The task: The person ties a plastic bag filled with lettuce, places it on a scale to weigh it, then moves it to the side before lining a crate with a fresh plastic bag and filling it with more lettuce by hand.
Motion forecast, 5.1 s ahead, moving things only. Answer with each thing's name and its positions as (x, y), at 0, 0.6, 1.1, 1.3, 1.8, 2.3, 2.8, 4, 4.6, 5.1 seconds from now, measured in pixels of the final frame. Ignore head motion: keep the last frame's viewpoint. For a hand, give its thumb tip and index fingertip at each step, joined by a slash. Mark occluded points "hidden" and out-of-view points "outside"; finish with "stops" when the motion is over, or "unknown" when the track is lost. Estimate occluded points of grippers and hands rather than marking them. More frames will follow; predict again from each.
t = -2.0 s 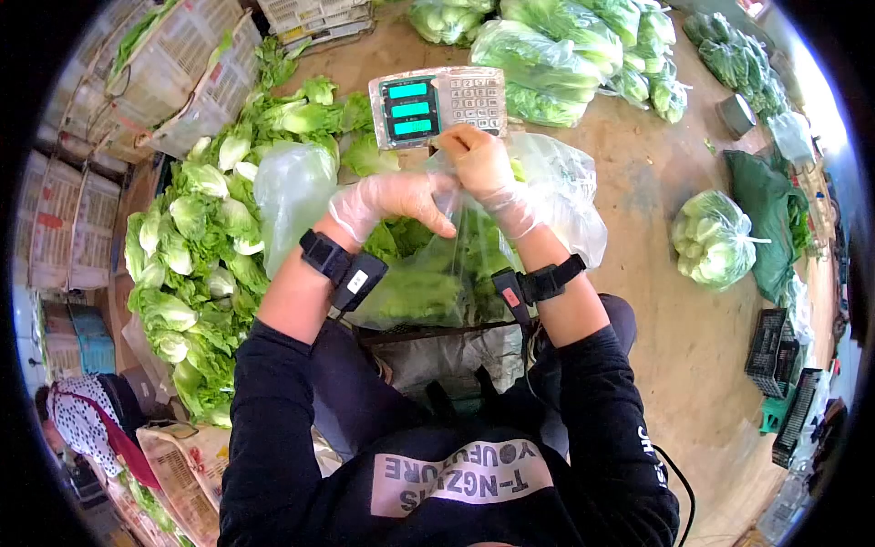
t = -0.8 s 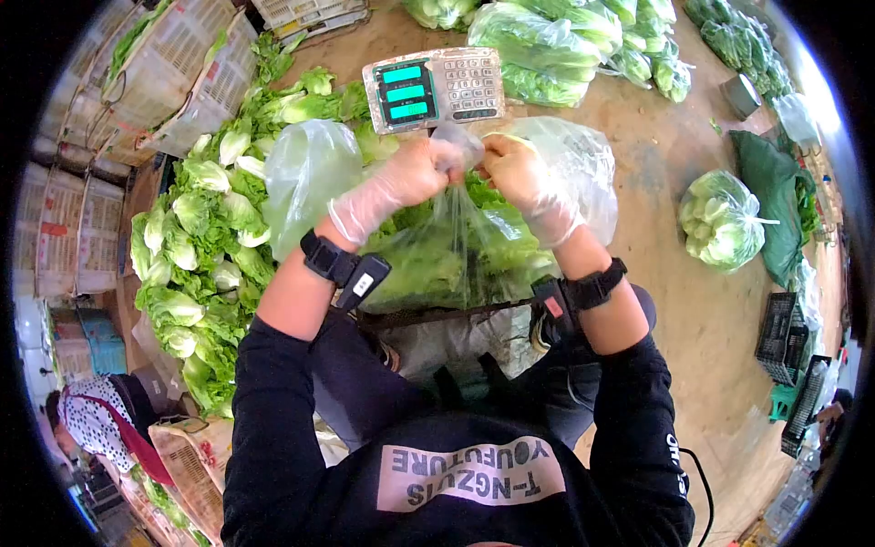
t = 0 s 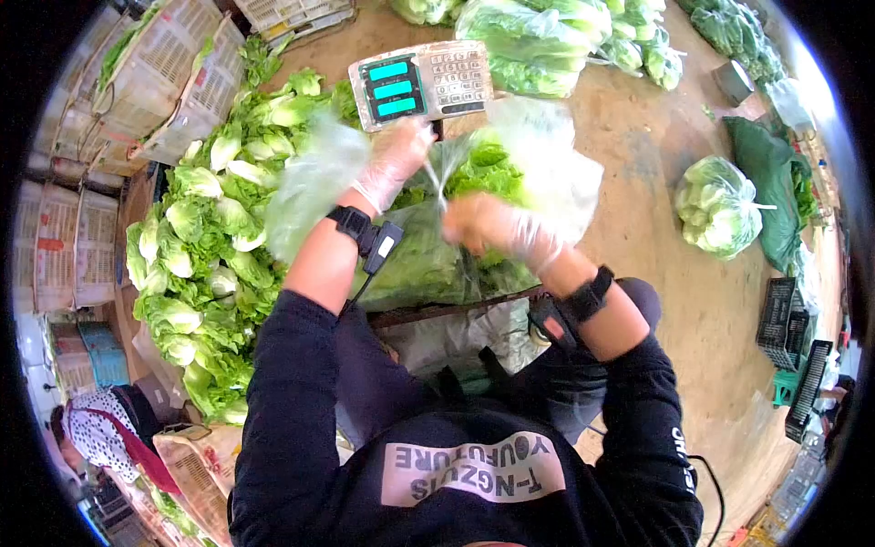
clear plastic bag full of lettuce: (451, 219) (435, 207) (447, 222) (438, 223) (445, 229) (469, 217) (481, 221) (443, 217) (455, 228) (540, 247)
left hand: (430, 131)/(422, 134) (420, 108)/(422, 123) (410, 117)/(412, 140) (443, 139)/(425, 151) (440, 173)/(443, 180) (431, 173)/(449, 182) (422, 182)/(430, 180) (436, 246)/(436, 229) (416, 151)/(408, 133) (495, 303)/(470, 239)
right hand: (455, 237)/(451, 231) (439, 265)/(443, 259) (437, 212)/(434, 224) (425, 165)/(423, 158) (467, 146)/(470, 159) (425, 180)/(421, 181) (442, 199)/(435, 191) (444, 149)/(444, 136) (534, 184)/(534, 172) (446, 250)/(423, 192)

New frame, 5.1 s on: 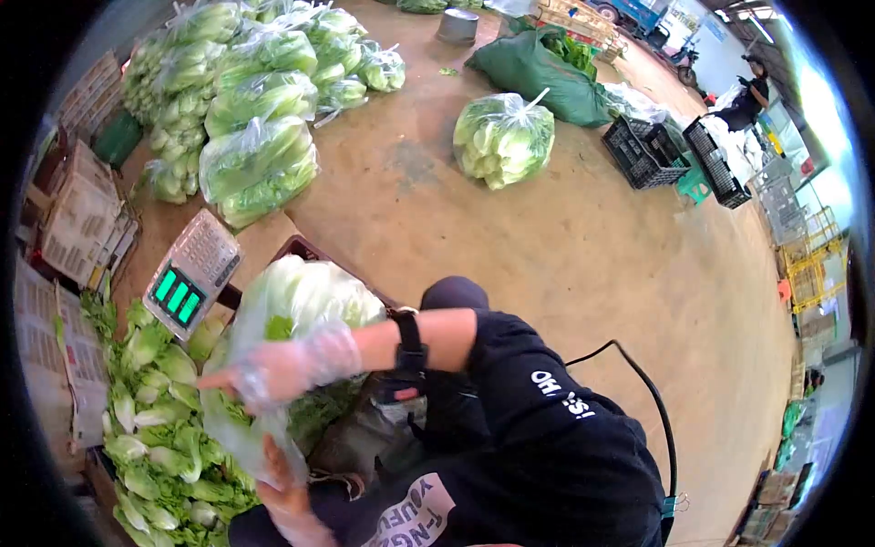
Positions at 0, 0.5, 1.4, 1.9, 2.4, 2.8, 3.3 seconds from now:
clear plastic bag full of lettuce: (294, 356) (278, 355) (278, 365) (269, 382) (242, 419) (265, 371) (282, 357)
left hand: (274, 425)/(233, 397) (261, 410)/(269, 364) (225, 405)/(225, 404) (170, 356)/(185, 359) (217, 362)/(176, 317) (184, 345)/(182, 341) (214, 329)/(214, 327)
right hand: (250, 402)/(204, 381) (234, 393)/(227, 378) (335, 281)/(347, 295) (339, 328)/(346, 353) (191, 349)/(158, 362) (291, 304)/(284, 303) (328, 412)/(336, 402)

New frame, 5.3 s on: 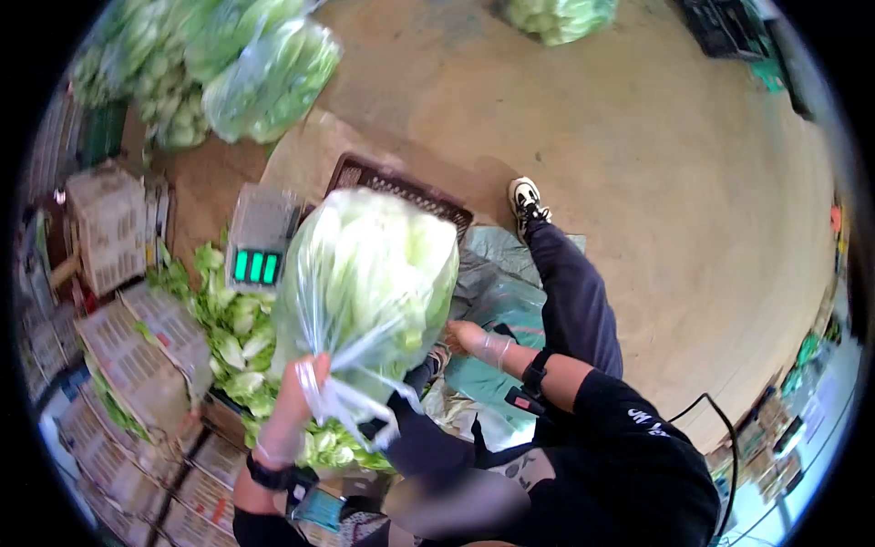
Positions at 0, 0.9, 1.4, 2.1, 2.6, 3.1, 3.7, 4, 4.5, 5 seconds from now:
clear plastic bag full of lettuce: (369, 287) (723, 52) (643, 46) stops
fresh clear plastic bag: hidden hidden hidden hidden hidden (466, 476) (500, 432) (483, 520) (383, 454) (396, 410)
left hand: (325, 349)/(326, 371) (741, 37)/(727, 38) (648, 28)/(638, 27) (446, 278)/(451, 285) (355, 348)/(369, 339) (415, 504)/(411, 495) (514, 455)/(513, 456) (492, 534)/(478, 532) (435, 477)/(425, 471) (374, 443)/(371, 430)
right hand: (438, 328)/(437, 335) (693, 265)/(676, 264) (671, 275)/(654, 276) (550, 158)/(539, 159) (433, 254)/(421, 233) (388, 354)/(372, 345) (399, 319)/(390, 305) (430, 437)/(428, 426) (428, 433)/(420, 427) (407, 407)/(397, 397)

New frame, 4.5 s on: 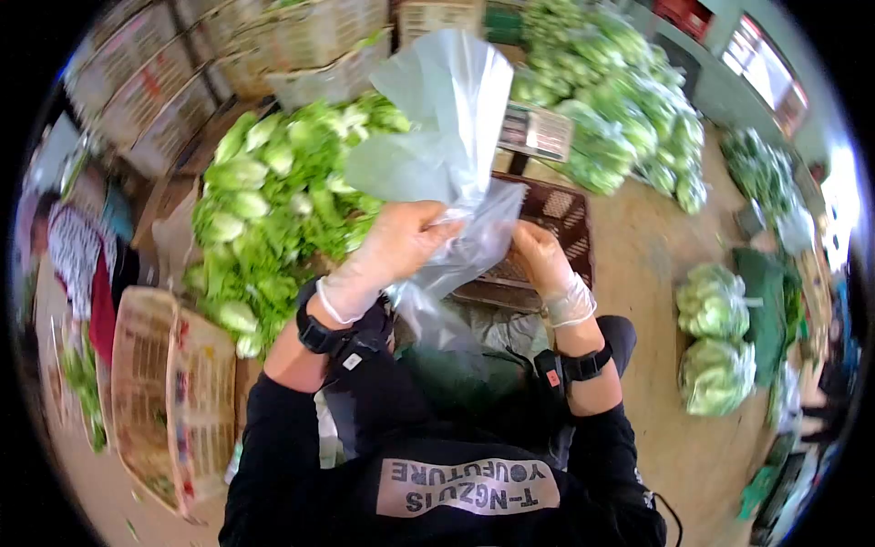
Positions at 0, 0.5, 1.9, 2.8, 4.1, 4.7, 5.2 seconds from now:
fresh clear plastic bag: (440, 178) (491, 207) (465, 188) (485, 260) (442, 198) (491, 179) (521, 269)
left hand: (455, 226)/(433, 226) (483, 161)/(474, 170) (446, 157)/(447, 154) (519, 223)/(508, 212) (310, 150)/(309, 163) (342, 98)/(342, 86) (424, 173)/(420, 175)
right hand: (510, 226)/(492, 227) (528, 206)/(523, 201) (536, 191)/(515, 196) (510, 206)/(497, 204) (590, 234)/(611, 221) (643, 160)/(639, 143) (642, 269)/(649, 267)

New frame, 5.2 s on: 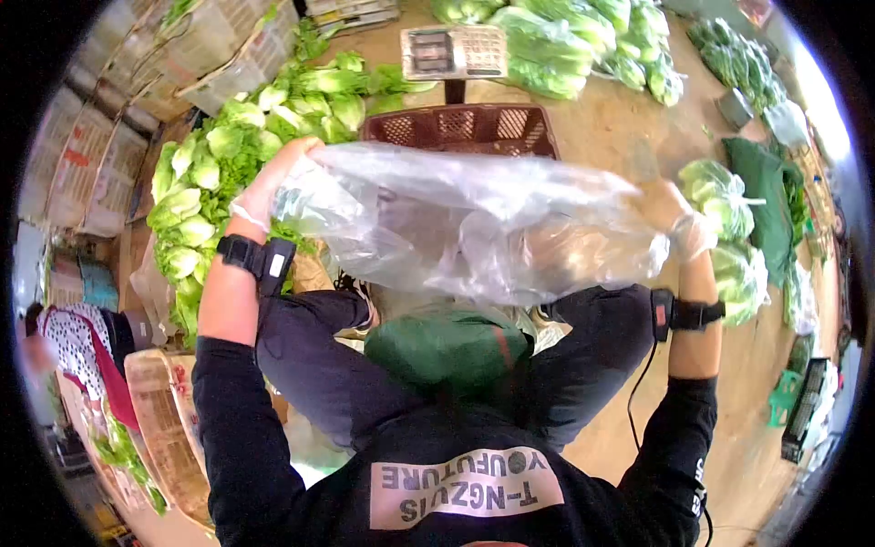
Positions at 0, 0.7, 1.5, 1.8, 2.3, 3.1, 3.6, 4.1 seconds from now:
fresh clear plastic bag: (472, 226) (488, 223) (466, 231) (472, 234) (471, 254) (484, 199) (487, 197) (508, 195)
left hand: (323, 155)/(320, 158) (427, 203)/(430, 188) (406, 185)/(399, 190) (428, 169)/(423, 171) (421, 179)/(420, 178) (424, 186)/(428, 179) (184, 209)/(183, 190) (173, 208)/(167, 194)
right hand: (622, 197)/(631, 192) (528, 210)/(523, 203) (552, 172)/(560, 169) (497, 182)/(502, 183) (500, 165)/(500, 162) (428, 147)/(428, 145) (333, 194)/(332, 188) (239, 213)/(243, 203)

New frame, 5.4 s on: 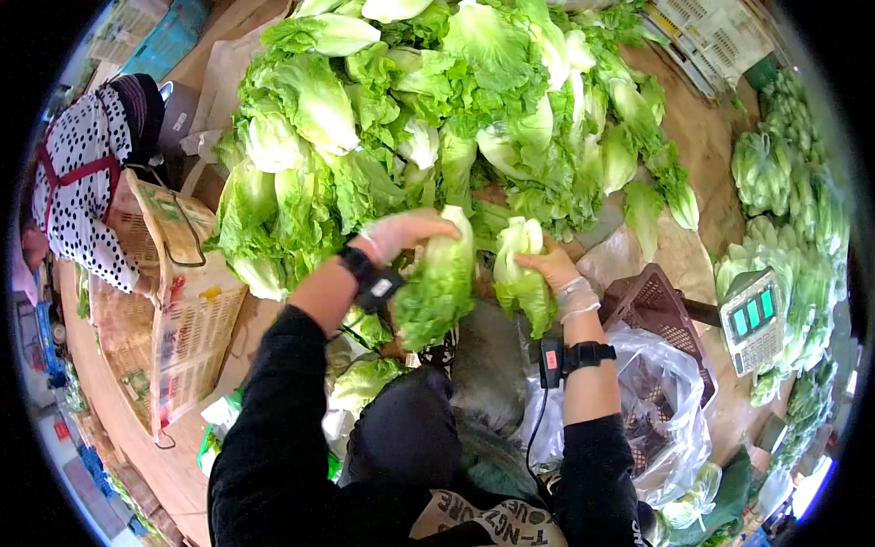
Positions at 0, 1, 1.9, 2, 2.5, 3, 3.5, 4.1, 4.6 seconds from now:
bunch of lettuce heads: (472, 278) (498, 286) (477, 292) (475, 289) (667, 481) (653, 418) (658, 415) (662, 389) (652, 400)
left hand: (462, 231)/(457, 229) (313, 122)/(331, 86) (424, 264)/(433, 260) (396, 254)/(406, 252) (707, 504)/(700, 485) (670, 426)/(669, 415) (686, 401)/(684, 388) (681, 360)/(715, 343) (736, 297)/(738, 261)
right hand: (517, 252)/(526, 226) (511, 264)/(545, 244) (506, 276)/(518, 240) (526, 299)/(554, 236) (658, 476)/(660, 450) (647, 434)/(645, 426) (666, 427)/(677, 420) (666, 390)/(686, 378) (664, 394)/(683, 376)

